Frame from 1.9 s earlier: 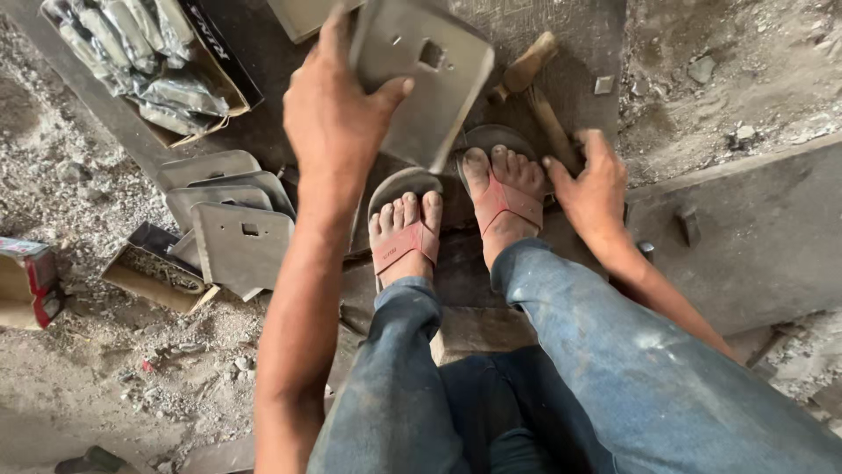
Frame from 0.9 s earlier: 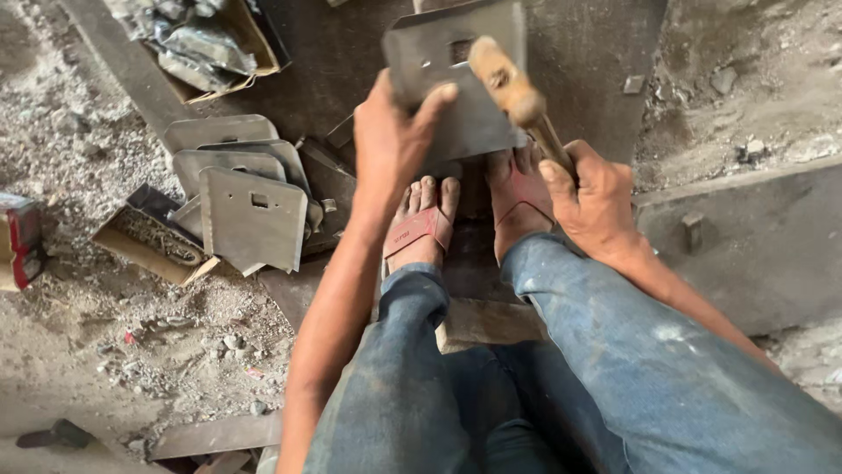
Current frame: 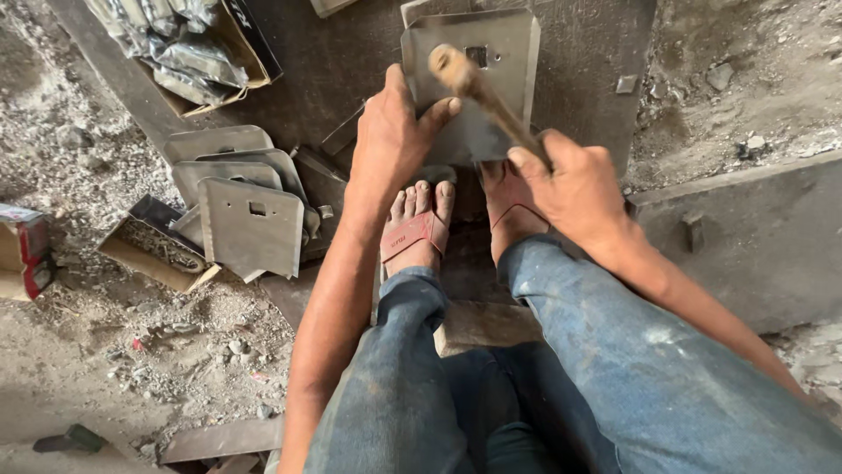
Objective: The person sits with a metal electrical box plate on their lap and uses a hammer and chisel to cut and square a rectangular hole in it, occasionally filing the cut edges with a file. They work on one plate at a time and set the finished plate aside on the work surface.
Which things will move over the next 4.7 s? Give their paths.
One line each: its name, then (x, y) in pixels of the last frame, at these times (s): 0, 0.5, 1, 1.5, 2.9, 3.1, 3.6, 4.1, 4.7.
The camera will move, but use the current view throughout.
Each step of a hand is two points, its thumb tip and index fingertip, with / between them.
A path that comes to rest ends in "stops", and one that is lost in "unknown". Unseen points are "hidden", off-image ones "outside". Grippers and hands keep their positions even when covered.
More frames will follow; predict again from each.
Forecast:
metal plate with square hole: (471, 87) (255, 175) stops
metal plate with square hole: (331, 5) (331, 5) outside outside (442, 65) (440, 65) (433, 56) (460, 69) (485, 120)
wooden-handled hammer: (482, 95) (601, 48) stops
thin pointed metal file: hidden (375, 179) (375, 179) (375, 179) (311, 156) (288, 156) (482, 133) (437, 148) (402, 173)
small square metal cutout: hidden hidden hidden hidden (482, 72) (482, 72) (471, 71) (492, 75) (493, 100)
left hand: (453, 105)/(409, 90) (213, 204)/(191, 197) outside outside (331, 164)/(322, 151) (272, 160)/(266, 154) (495, 120)/(493, 97) (450, 160)/(443, 112) (438, 163)/(421, 164)
right hand: (518, 155)/(545, 165) (578, 144)/(603, 118) (535, 149)/(557, 110) (531, 155)/(548, 123) (497, 90)/(513, 94) (497, 89)/(510, 94) (487, 89)/(500, 91) (511, 94)/(518, 84) (512, 83)/(524, 68)

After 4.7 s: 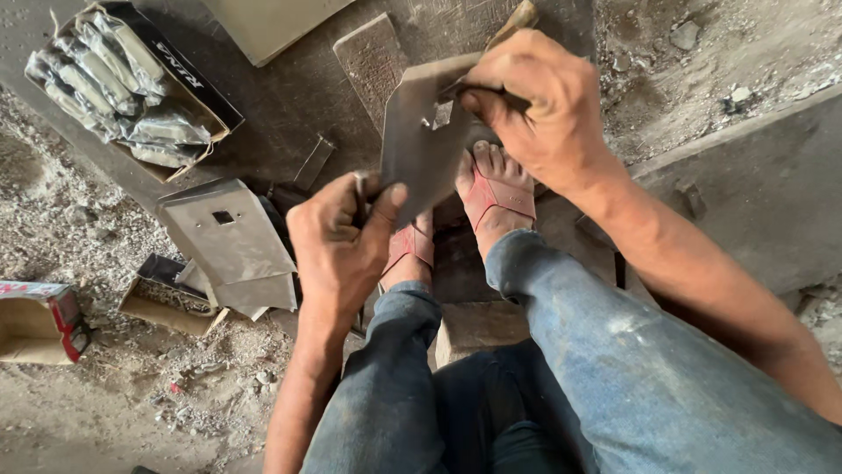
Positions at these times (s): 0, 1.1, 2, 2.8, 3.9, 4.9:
metal plate with square hole: (434, 137) (435, 143) (382, 83) (411, 101) (414, 112) (413, 99)
thin pointed metal file: (360, 204) (375, 234) (346, 210) (349, 183) (392, 37) (409, 175)
small square metal cutout: (442, 115) (443, 115) (550, 63) stops
left hand: (398, 186)/(384, 189) (399, 172)/(400, 183) (315, 135)/(324, 130) (377, 161)/(369, 150) (399, 14)/(397, 21) (425, 134)/(420, 116)
right hand: (458, 95)/(464, 80) (476, 106)/(478, 97) (431, 73)/(442, 67) (440, 104)/(461, 102) (437, 105)/(446, 87) (437, 101)/(460, 90)

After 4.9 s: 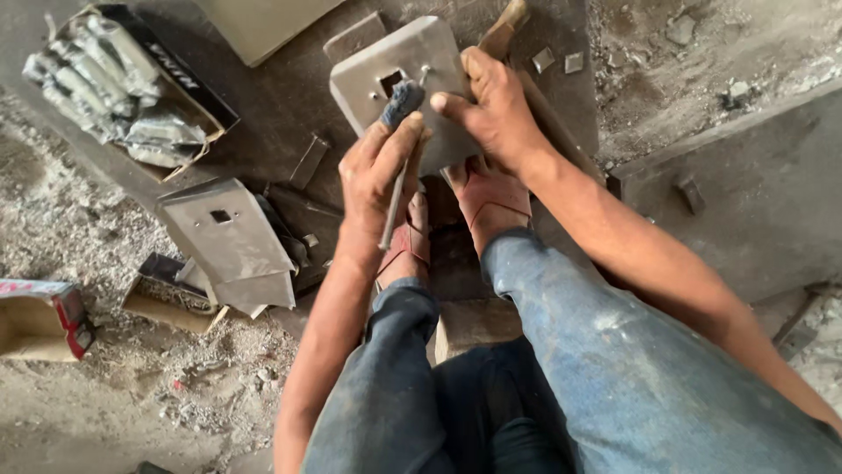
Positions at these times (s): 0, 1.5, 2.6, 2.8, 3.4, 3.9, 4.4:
metal plate with square hole: (408, 97) (417, 138) (397, 105) (406, 109) (394, 95) (405, 110) (403, 102)
thin pointed metal file: (401, 174) outside (478, 149) (342, 125) (468, 132) (318, 143) (379, 139)
left hand: (418, 132)/(412, 114) (466, 15)/(441, 15) (458, 138)/(472, 104) (403, 100)/(405, 98) (443, 120)/(450, 91) (352, 121)/(349, 111) (417, 109)/(412, 95)

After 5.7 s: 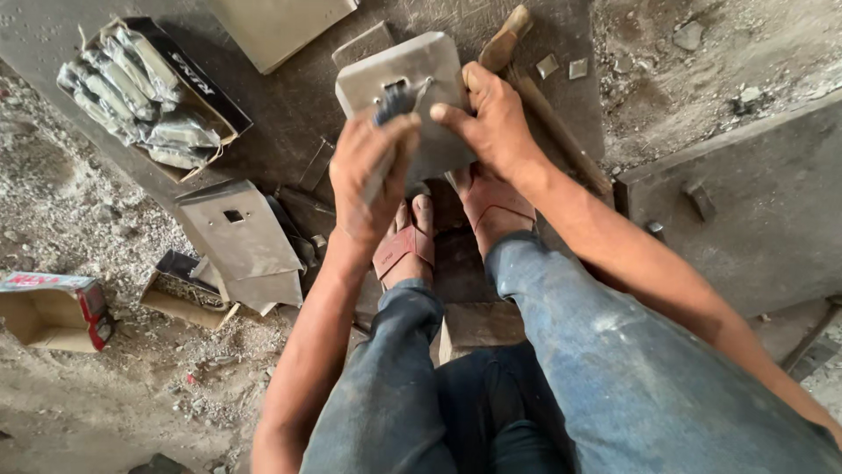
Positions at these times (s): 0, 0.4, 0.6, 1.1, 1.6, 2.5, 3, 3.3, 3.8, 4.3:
metal plate with square hole: (410, 111) (412, 111) (417, 110) (404, 118) (400, 113) (392, 93) (389, 92) (387, 90) (394, 94) (389, 99)
thin pointed metal file: (392, 147) (279, 153) (297, 148) (326, 184) (343, 196) (314, 69) (368, 171) (290, 70) (344, 85) (341, 172)
left hand: (416, 133)/(420, 112) (317, 125)/(310, 120) (332, 128)/(326, 125) (352, 148)/(338, 147) (354, 163)/(342, 158) (306, 48)/(303, 56) (373, 144)/(365, 127) (265, 57)/(269, 56) (359, 75)/(343, 68) (363, 148)/(364, 127)
right hand: (437, 111)/(460, 103) (440, 113)/(457, 97) (437, 115)/(445, 84) (413, 117)/(434, 94) (404, 104)/(435, 81) (389, 77)/(411, 40) (391, 76)/(410, 31) (389, 72)/(409, 42) (390, 85)/(409, 58) (392, 87)/(413, 67)

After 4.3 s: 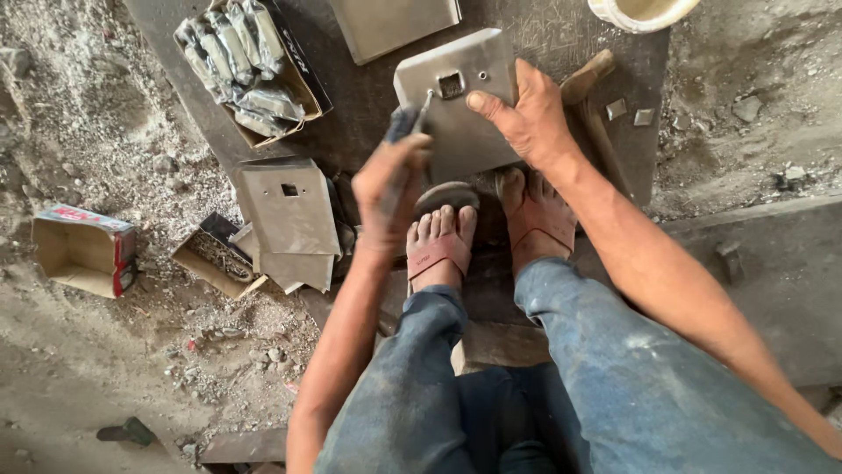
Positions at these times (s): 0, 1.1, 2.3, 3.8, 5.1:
thin pointed metal file: (405, 165) hidden hidden (354, 104) (408, 163)
right hand: (465, 97)/(486, 83) (462, 85)/(475, 67) (462, 84)/(475, 68) (457, 89)/(476, 68) (477, 101)/(499, 90)

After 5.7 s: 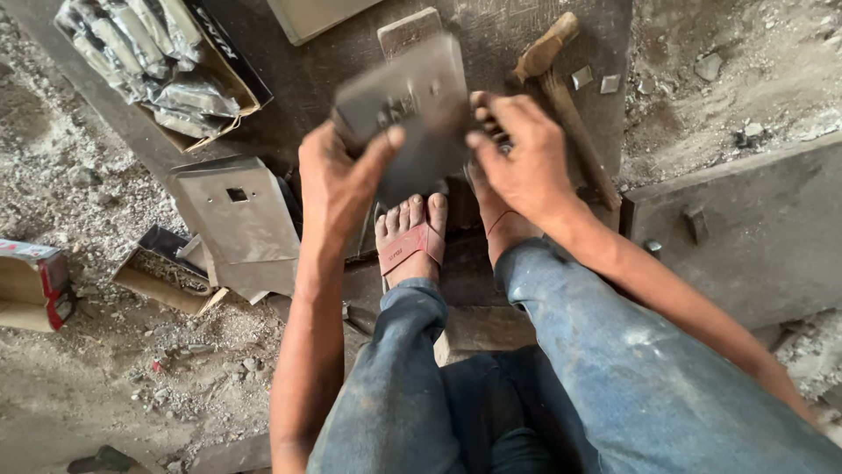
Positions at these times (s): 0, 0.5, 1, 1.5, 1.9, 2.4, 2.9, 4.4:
metal plate with square hole: (408, 116) (407, 77) (413, 81) (415, 80) (415, 79) (419, 81) (434, 76) (438, 72)
wooden-handled hammer: (554, 84) (554, 82) (487, 83) (498, 59) (470, 63) (478, 66) (535, 84) (489, 57)
left hand: (397, 128)/(386, 110) (389, 73)/(371, 50) (391, 67)/(374, 50) (393, 65)/(376, 49) (394, 66)/(375, 49) (396, 79)/(376, 72) (411, 75)/(385, 103) (413, 78)/(383, 105)
right hand: (479, 133)/(485, 99) (561, 122)/(584, 107) (508, 113)/(503, 66) (517, 98)/(515, 52) (503, 103)/(504, 57) (504, 107)/(507, 65) (542, 141)/(538, 151) (513, 111)/(544, 120)

